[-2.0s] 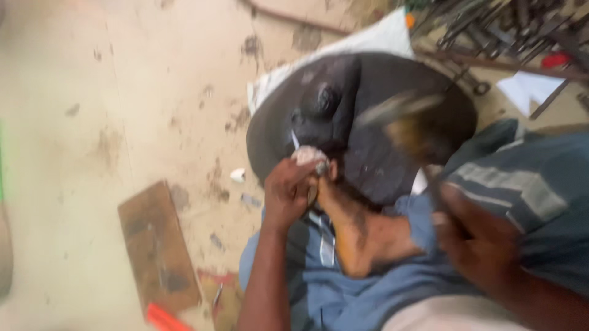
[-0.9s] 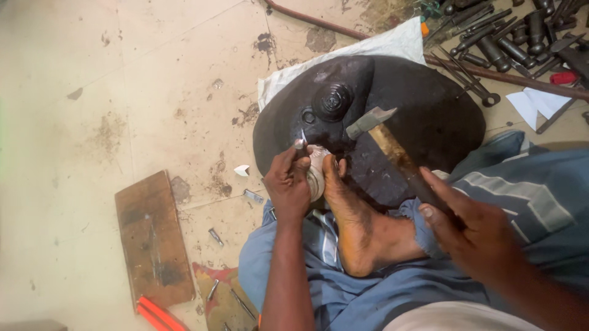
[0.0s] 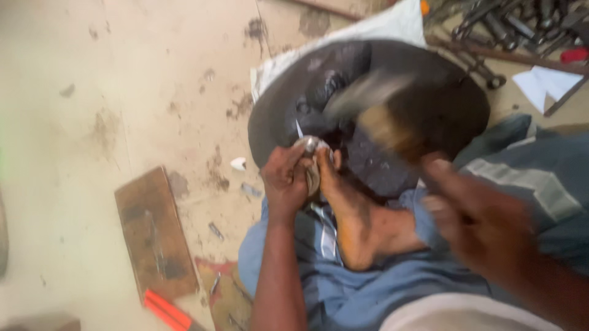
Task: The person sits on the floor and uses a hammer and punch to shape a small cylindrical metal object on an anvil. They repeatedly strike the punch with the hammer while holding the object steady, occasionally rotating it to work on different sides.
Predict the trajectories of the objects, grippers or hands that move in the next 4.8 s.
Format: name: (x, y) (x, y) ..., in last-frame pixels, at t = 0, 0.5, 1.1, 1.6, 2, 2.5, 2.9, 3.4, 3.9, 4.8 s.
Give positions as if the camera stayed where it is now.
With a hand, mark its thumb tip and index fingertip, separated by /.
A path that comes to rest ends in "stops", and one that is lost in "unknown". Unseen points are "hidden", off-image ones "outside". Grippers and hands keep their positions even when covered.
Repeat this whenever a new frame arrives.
wooden-handled hammer: (410, 152) (386, 176) (432, 157) (422, 161) (431, 157) (425, 158) (421, 157) (429, 155) (391, 137) (319, 122)
small steel punch: (308, 150) (318, 165) (302, 178) (267, 172) (261, 167) (255, 143) (261, 137) (249, 136) (264, 133) (273, 132)
silver cylindrical vessel with domed top: (313, 162) (309, 167) (311, 173) (307, 170) (309, 168) (301, 170) (300, 169) (296, 168) (294, 161) (297, 161)
left hand: (304, 161)/(305, 145) (316, 165)/(316, 153) (325, 200)/(302, 169) (302, 160)/(280, 169) (290, 153)/(270, 168) (277, 144)/(264, 135) (273, 144)/(272, 131) (260, 140)/(252, 126) (274, 141)/(269, 131) (278, 141)/(274, 129)
right hand: (430, 200)/(430, 176) (430, 210)/(428, 171) (446, 204)/(448, 171) (439, 208)/(441, 176) (441, 204)/(443, 172) (439, 204)/(443, 170) (437, 203)/(440, 168) (440, 202)/(444, 168) (413, 188)/(411, 143) (349, 164)/(321, 113)

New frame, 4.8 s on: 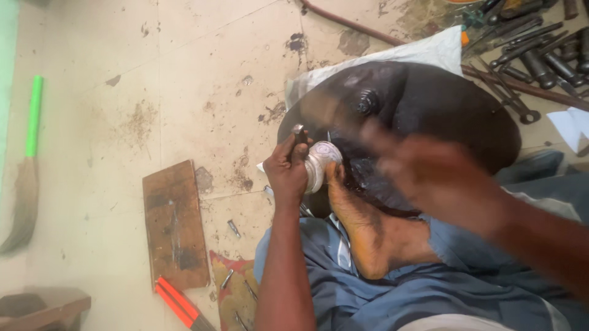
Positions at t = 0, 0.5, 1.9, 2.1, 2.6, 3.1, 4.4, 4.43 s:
wooden-handled hammer: (354, 124) (395, 124) (493, 193) (414, 186) (426, 163) (377, 115) (434, 174) (386, 189)
small steel punch: (299, 136) (302, 149) (324, 161) (323, 174) (278, 149) (303, 136) (323, 161) (322, 166)
silver cylindrical vessel with domed top: (319, 165) (321, 171) (325, 167) (320, 175) (311, 177) (320, 171) (320, 185) (320, 187)
left hand: (303, 145)/(300, 133) (307, 155)/(306, 139) (316, 175)/(319, 166) (319, 174)/(323, 166) (288, 148)/(284, 138) (306, 149)/(304, 138) (318, 166)/(319, 156) (319, 164)/(321, 154)
right hand: (379, 166)/(358, 115) (417, 169)/(423, 135) (432, 238)/(439, 226) (434, 235)/(437, 215) (437, 212)/(449, 176) (391, 181)/(376, 142) (439, 229)/(445, 206) (435, 231)/(438, 204)

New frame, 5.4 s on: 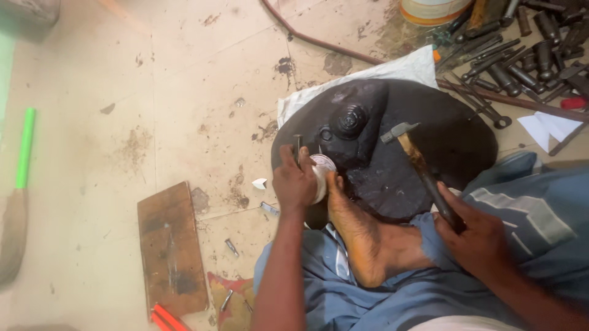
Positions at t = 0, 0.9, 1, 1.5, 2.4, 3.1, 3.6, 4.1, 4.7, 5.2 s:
wooden-handled hammer: (421, 169) (424, 171) (424, 171) (400, 161) (405, 168) (454, 152) (418, 184) (431, 195) (455, 179) (444, 195)
small steel punch: (298, 147) (254, 187) (263, 178) (287, 170) (327, 161) (351, 149) (365, 158) (367, 166) (268, 203) (261, 219)
silver cylindrical vessel with domed top: (318, 177) (323, 176) (323, 176) (325, 181) (339, 175) (338, 159) (334, 154) (337, 159) (327, 177) (331, 174)
left hand: (302, 147)/(293, 146) (264, 185)/(261, 176) (279, 176)/(269, 166) (315, 164)/(308, 154) (333, 164)/(327, 149) (337, 163)/(340, 148) (347, 162)/(353, 149) (357, 176)/(359, 160) (277, 205)/(266, 207) (326, 186)/(283, 169)
right hand: (435, 217)/(440, 183) (439, 224)/(445, 189) (440, 225)/(447, 188) (428, 224)/(429, 173) (442, 218)/(442, 183) (464, 215)/(476, 196) (454, 229)/(462, 205) (448, 238)/(458, 211) (465, 230)/(474, 199) (460, 226)/(462, 205)

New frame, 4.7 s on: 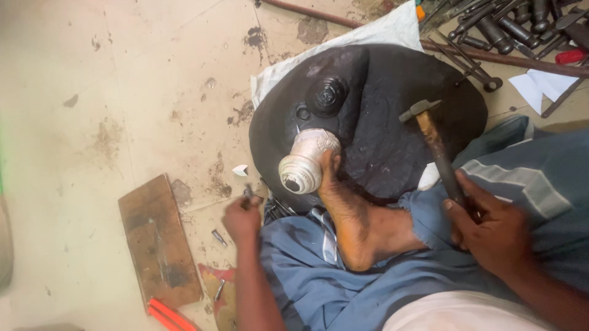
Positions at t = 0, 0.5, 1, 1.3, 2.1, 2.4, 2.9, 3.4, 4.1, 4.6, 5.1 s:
wooden-handled hammer: (439, 154) (428, 170) (416, 192) (416, 183) (436, 199) stops
small steel punch: (247, 196) (245, 207) (243, 223) stops
silver cylindrical vessel with domed top: (308, 161) (311, 159) (296, 185) (342, 293) (407, 256) (405, 254) (404, 256) (409, 257) (418, 262) (416, 276) (423, 283)
left hand: (258, 196)/(248, 198) (304, 174)/(259, 159) (299, 197)/(272, 178) outside/(301, 254) (402, 308)/(376, 239) (403, 306)/(384, 242) (337, 261)/(383, 238) (327, 254)/(385, 233) (352, 258)/(398, 241) (411, 328)/(397, 249) outside/(403, 255)
right hand: (450, 208)/(458, 174) (445, 203)/(447, 181) (439, 239)/(437, 203) (424, 222)/(404, 193) (411, 284)/(402, 241) (418, 261)/(398, 237) (444, 229)/(392, 236) (455, 225)/(401, 240) (465, 249)/(415, 250) (478, 271)/(416, 260) (500, 288)/(446, 257)

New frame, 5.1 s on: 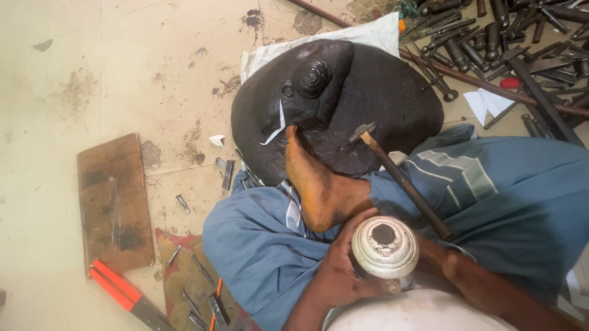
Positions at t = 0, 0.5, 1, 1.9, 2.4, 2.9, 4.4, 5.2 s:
silver cylindrical vessel with domed top: (386, 253) (380, 249) (353, 207) (355, 194) (355, 195) (352, 196) (329, 182) (343, 189)
left hand: (395, 289)/(375, 214) (395, 270)/(377, 214) (366, 210)/(350, 175) (313, 169)/(345, 161) (295, 165)/(324, 145) (296, 166)/(324, 147) (293, 165)/(320, 154) (342, 174)/(328, 154)
right hand: (451, 246)/(408, 228) (434, 278)/(418, 237) (483, 192)/(497, 161) (474, 190)/(491, 163) (471, 191)/(489, 162) (472, 190)/(489, 163) (483, 181)/(498, 163) (473, 177)/(488, 153)

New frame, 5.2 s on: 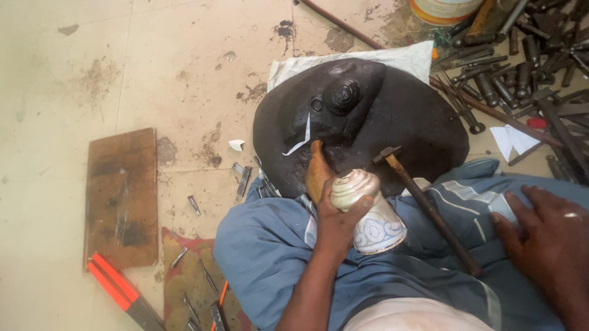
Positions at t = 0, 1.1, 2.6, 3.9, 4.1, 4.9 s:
silver cylindrical vessel with domed top: (368, 212) (375, 203) (375, 200) (371, 210) stops
left hand: (370, 197)/(354, 175) (391, 191)/(370, 173) (392, 181)/(350, 179) (382, 194)/(353, 183) (383, 195)/(353, 184) (378, 199)/(357, 183)
right hand: (496, 217)/(513, 195) (494, 220)/(508, 199) (425, 253)/(393, 230) (423, 251)/(394, 224) (419, 250)/(388, 222) (431, 251)/(395, 231)

